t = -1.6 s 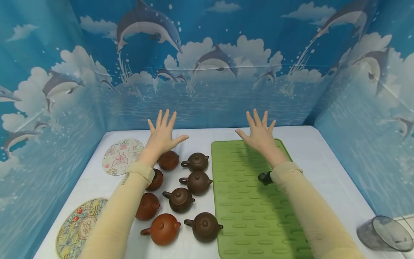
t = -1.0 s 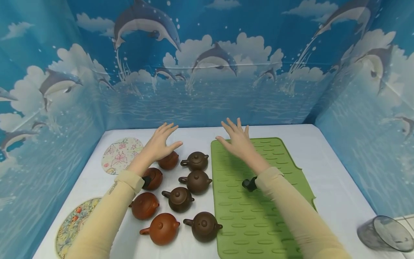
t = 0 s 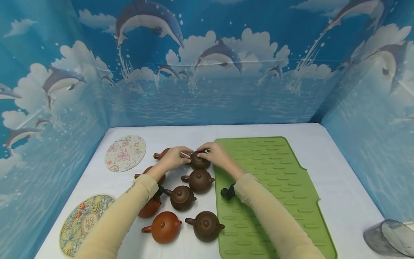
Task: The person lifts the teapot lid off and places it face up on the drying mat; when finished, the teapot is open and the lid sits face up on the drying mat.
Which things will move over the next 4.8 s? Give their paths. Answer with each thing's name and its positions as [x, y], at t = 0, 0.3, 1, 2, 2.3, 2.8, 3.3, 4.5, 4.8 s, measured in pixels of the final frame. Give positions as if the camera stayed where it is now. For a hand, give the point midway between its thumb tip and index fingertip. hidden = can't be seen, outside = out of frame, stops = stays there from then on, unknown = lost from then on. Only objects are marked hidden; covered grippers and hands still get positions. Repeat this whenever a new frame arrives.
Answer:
small dark brown teapot lid: [200, 156] [200, 156] [208, 148] [236, 149] [237, 153] stops
left hand: [198, 157] [198, 157] [198, 158] [198, 157] [197, 157] [198, 157] [194, 160] [196, 174] [196, 174]
right hand: [203, 153] [203, 155] [216, 145] [245, 144] [245, 149] [249, 148] [247, 145] [202, 174] [203, 173]

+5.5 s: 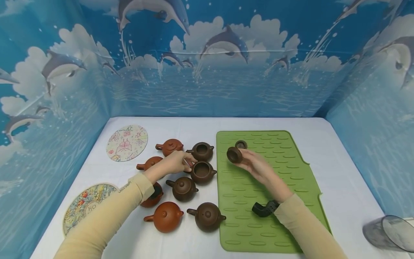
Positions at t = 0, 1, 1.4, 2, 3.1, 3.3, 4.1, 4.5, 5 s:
dark brown teapot lid: [234, 155] [246, 163] stops
dark brown teapot lid: [183, 186] [183, 186] [183, 186] [183, 186] [183, 186] [183, 186] [184, 186] [189, 180] [221, 173]
left hand: [199, 167] [200, 166] [200, 166] [200, 166] [180, 181] stops
right hand: [242, 151] [257, 156] [256, 157] [257, 157] [194, 177] [188, 183] [187, 184] [196, 177] [229, 170]

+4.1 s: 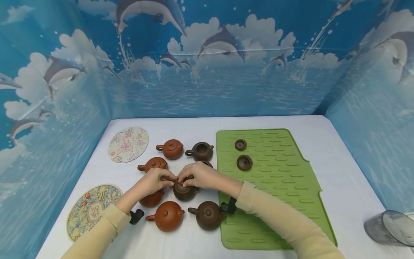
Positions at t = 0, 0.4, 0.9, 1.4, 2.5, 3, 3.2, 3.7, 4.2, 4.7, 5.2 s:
dark brown teapot lid: [184, 185] [189, 179] [220, 172] [238, 178] [249, 184] stops
dark brown teapot lid: [208, 213] [208, 213] [208, 213] [208, 213] [208, 213] [208, 213] [208, 213] [208, 213] [209, 212] [208, 212] [221, 191]
left hand: [181, 182] [182, 182] [182, 182] [182, 182] [182, 182] [184, 179] [191, 186] [205, 208] stops
right hand: [187, 183] [195, 176] [228, 169] [245, 173] [257, 177] [256, 173] [250, 173] [221, 195] [212, 213] [212, 215] [228, 187]

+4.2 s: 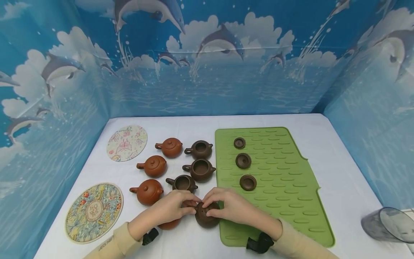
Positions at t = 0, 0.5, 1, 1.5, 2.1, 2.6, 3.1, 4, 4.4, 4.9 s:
dark brown teapot lid: [208, 210] [207, 210] [220, 189] [258, 146] [261, 140] stops
left hand: [205, 207] [206, 208] [206, 208] [207, 207] [206, 207] [206, 207] [206, 207] [190, 200] [164, 208] [161, 212]
right hand: [211, 211] [211, 213] [227, 185] [267, 144] [272, 135] [271, 137] [272, 137] [246, 149] [200, 188] [168, 211]

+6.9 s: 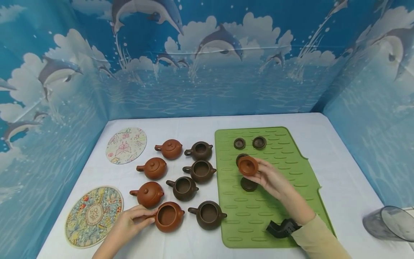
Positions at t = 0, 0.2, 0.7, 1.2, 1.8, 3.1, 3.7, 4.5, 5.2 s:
red clay teapot lid: [248, 166] [263, 161] [268, 159] [264, 161] [262, 159] stops
red clay teapot lid: [148, 192] [148, 192] [148, 192] [148, 192] [148, 192] [147, 192] [147, 191] [168, 184] [259, 169]
left hand: [163, 217] [163, 217] [163, 216] [163, 216] [161, 213] [146, 188] stops
right hand: [256, 162] [272, 155] [277, 154] [273, 156] [271, 150] [149, 186] [150, 192] [176, 177] [266, 164]

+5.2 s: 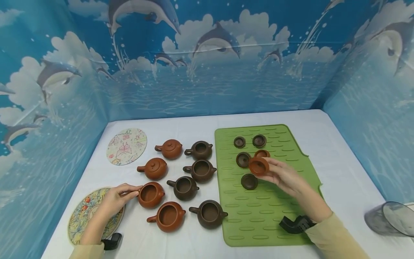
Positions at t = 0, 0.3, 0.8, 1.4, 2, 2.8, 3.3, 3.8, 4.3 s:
red clay teapot lid: [259, 167] [269, 170] [273, 181] stops
small red clay teapot lid: [155, 165] [155, 165] [155, 165] [155, 165] [155, 165] [155, 165] [154, 165] [153, 164] [167, 150]
left hand: [147, 190] [147, 190] [147, 190] [147, 189] [142, 173] [152, 163] stops
right hand: [265, 162] [279, 165] [282, 174] [281, 173] [266, 157] [168, 160] [156, 162] [158, 164] [174, 150]

